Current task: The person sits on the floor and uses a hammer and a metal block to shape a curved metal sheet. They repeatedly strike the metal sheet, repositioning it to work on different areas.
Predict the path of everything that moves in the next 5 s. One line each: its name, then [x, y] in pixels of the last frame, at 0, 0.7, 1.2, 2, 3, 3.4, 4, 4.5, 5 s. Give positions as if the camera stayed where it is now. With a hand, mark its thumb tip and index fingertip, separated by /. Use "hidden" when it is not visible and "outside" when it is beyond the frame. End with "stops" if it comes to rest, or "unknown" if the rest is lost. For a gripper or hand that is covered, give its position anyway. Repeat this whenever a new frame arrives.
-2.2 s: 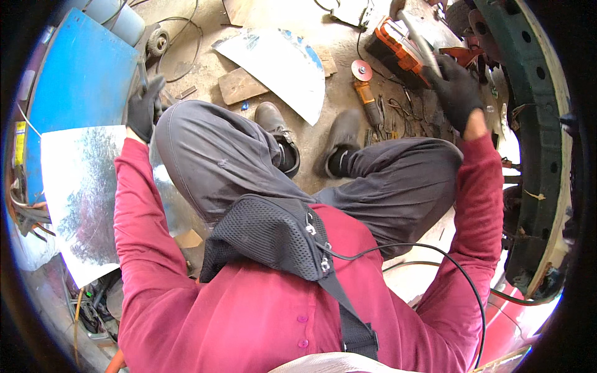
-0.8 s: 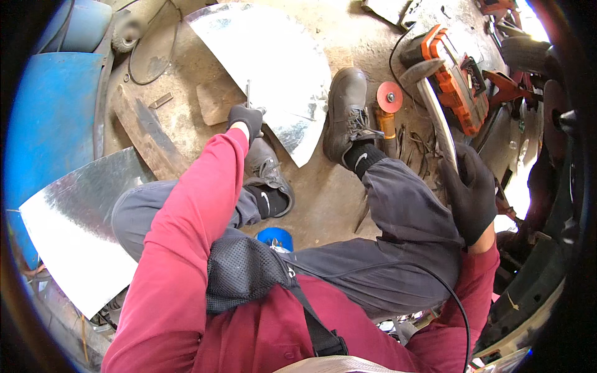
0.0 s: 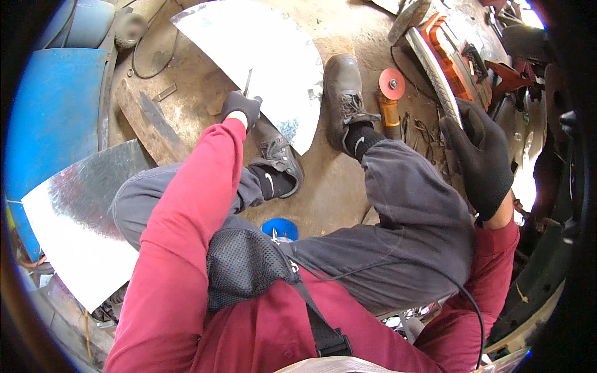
curved shiny metal sheet: [263, 61] [263, 39] stops
wooden-handled hammer: [427, 61] [403, 33] [390, 38] [374, 19] [362, 48] [419, 13] [375, 53] [364, 33] [331, 44]
flat steel bar (chisel block): [248, 84] [289, 42] [296, 59] [315, 59] [304, 60] [309, 58] [276, 44] [289, 39] [295, 40]
left hand: [259, 99]/[253, 106] [298, 50]/[291, 48] [300, 65]/[294, 64] [313, 67]/[308, 64] [308, 66]/[306, 63] [313, 67]/[310, 64] [285, 49]/[271, 59] [294, 43]/[287, 47] [299, 44]/[292, 45]
right hand: [446, 119]/[445, 105] [412, 76]/[408, 68] [402, 80]/[402, 67] [393, 73]/[392, 41] [382, 87]/[379, 55] [420, 63]/[431, 29] [390, 90]/[390, 64] [386, 71]/[384, 43] [361, 77]/[349, 48]

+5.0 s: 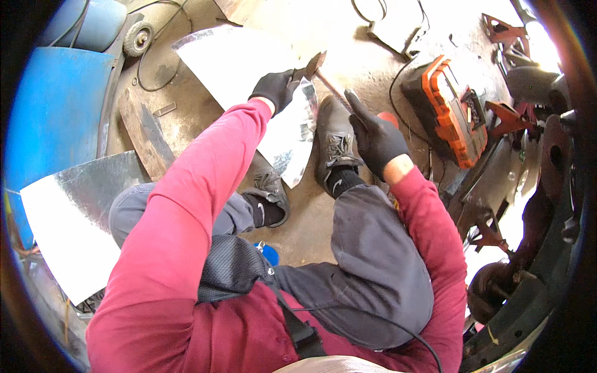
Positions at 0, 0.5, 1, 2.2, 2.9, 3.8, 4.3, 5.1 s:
curved shiny metal sheet: [257, 70] [257, 70] [257, 70] [257, 70] [257, 70] [261, 86] [266, 61] [267, 112]
wooden-handled hammer: [331, 89] [418, 50] [438, 39] hidden hidden hidden hidden hidden
flat steel bar (chisel block): [298, 75] [305, 77] [297, 76] [195, 113] [198, 97] [140, 98] [124, 94] [160, 87]
left hand: [301, 80]/[295, 79] [306, 83]/[299, 81] [301, 83]/[294, 81] [212, 114]/[206, 113] [236, 97]/[221, 91] [150, 72]/[158, 77] [129, 60]/[148, 60] [157, 69]/[175, 61]
right hand: [356, 126]/[348, 95] [383, 108]/[385, 76] [402, 87]/[425, 45] [363, 253]/[369, 242] [429, 262]/[440, 250] [305, 156]/[284, 138] [298, 84]/[287, 89] [311, 132]/[316, 132]

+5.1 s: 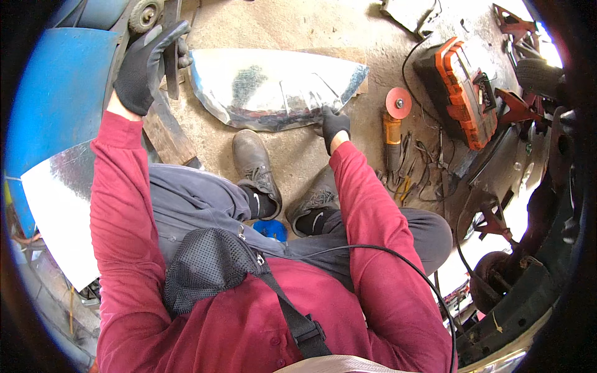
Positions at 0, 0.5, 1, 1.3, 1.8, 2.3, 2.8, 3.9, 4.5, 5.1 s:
flat steel bar (chisel block): [172, 51] [187, 44] [202, 58] [231, 98] [287, 140] [299, 137] stops
green-handled scribing tool: hidden hidden [372, 182] [372, 182] [372, 182] [372, 182] [372, 182] [364, 176] [404, 178] hidden
left hand: [168, 36]/[187, 29] [181, 39]/[199, 22] [186, 41]/[209, 43] [230, 82]/[231, 90] [282, 134]/[278, 131] [262, 100]/[270, 70] [257, 103]/[267, 71] [262, 105]/[272, 72] [211, 64]/[215, 42] [141, 121]/[147, 113]
right hand: [321, 106]/[326, 107] [350, 84]/[356, 83] [447, 118]/[451, 106] [422, 179]/[424, 177] [362, 208]/[367, 204] [375, 205]/[378, 203] [400, 194]/[413, 197] [359, 177]/[368, 174] [409, 183]/[419, 179] [417, 216]/[422, 209]

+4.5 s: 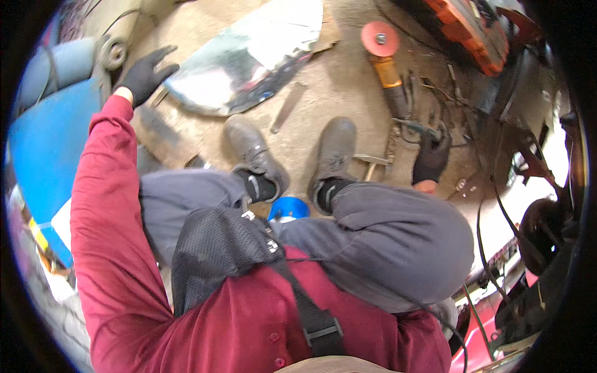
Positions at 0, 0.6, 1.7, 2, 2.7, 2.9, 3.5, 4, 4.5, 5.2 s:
green-handled scribing tool: [418, 128] hidden [444, 58] [447, 57] [483, 42] [436, 48] [321, 67] [316, 63] stops
metal try square: [159, 97] [159, 97] [184, 115] [155, 97] [217, 34] [245, 46] [281, 61] [274, 63] [281, 64] [288, 65]
left hand: [175, 67]/[174, 47] [137, 135]/[142, 127] [173, 98]/[164, 94] [137, 80]/[130, 83] [189, 41]/[198, 44] [243, 67]/[257, 71] [263, 63]/[245, 48] [263, 64]/[252, 58] [264, 56]/[250, 45] [272, 68]/[260, 43]
right hand: [426, 132]/[438, 126] [443, 170]/[450, 162] [476, 88]/[472, 71] [478, 91]/[477, 69] [488, 79]/[486, 49] [409, 75]/[405, 52] [305, 72]/[307, 76] [300, 73]/[306, 75] [299, 70]/[307, 72] [305, 68]/[308, 71]

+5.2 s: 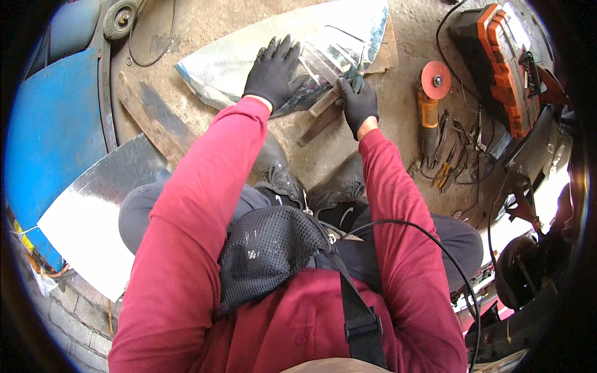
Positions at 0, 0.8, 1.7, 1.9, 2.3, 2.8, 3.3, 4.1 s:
right hand: [342, 83]/[343, 84] [342, 82]/[341, 84] [344, 80]/[343, 81] [344, 80]/[343, 80] [345, 80]/[344, 79] [344, 80]/[344, 79] [343, 79]/[343, 80] [354, 76]/[361, 71]

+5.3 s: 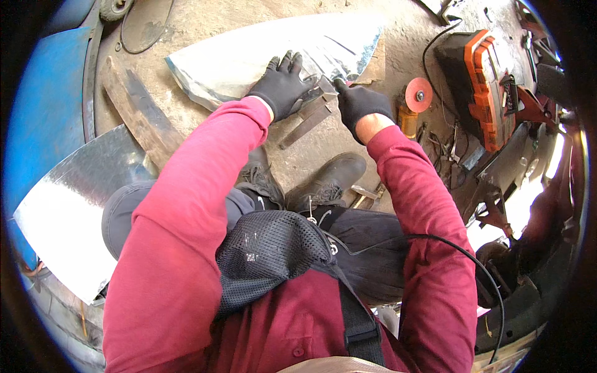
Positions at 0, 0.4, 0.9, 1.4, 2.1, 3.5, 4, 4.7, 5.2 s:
curved shiny metal sheet: [275, 56] [275, 56] [275, 56] [275, 56] [270, 64] [328, 64] [303, 56] [313, 62] [313, 57]
green-handled scribing tool: [343, 82] [349, 84] [316, 59] [356, 86] [376, 62] [370, 82] [322, 95] [318, 103] [308, 86]
metal try square: [322, 86] [321, 86] [310, 91] [320, 86] [351, 49] [330, 89] [283, 94] [289, 85] [283, 81]
left hand: [297, 95]/[313, 76] [298, 96]/[313, 77] [298, 97]/[313, 77] [295, 93]/[311, 75] [187, 69]/[181, 85] outside [237, 39]/[225, 52] [240, 41]/[231, 29] [270, 66]/[246, 37]
right hand: [349, 101]/[340, 86] [356, 99]/[348, 86] [328, 71]/[320, 60] [357, 97]/[364, 90] [363, 66]/[365, 70] [345, 73]/[343, 80] [306, 89]/[303, 93] [301, 103]/[300, 106] [290, 87]/[295, 91]

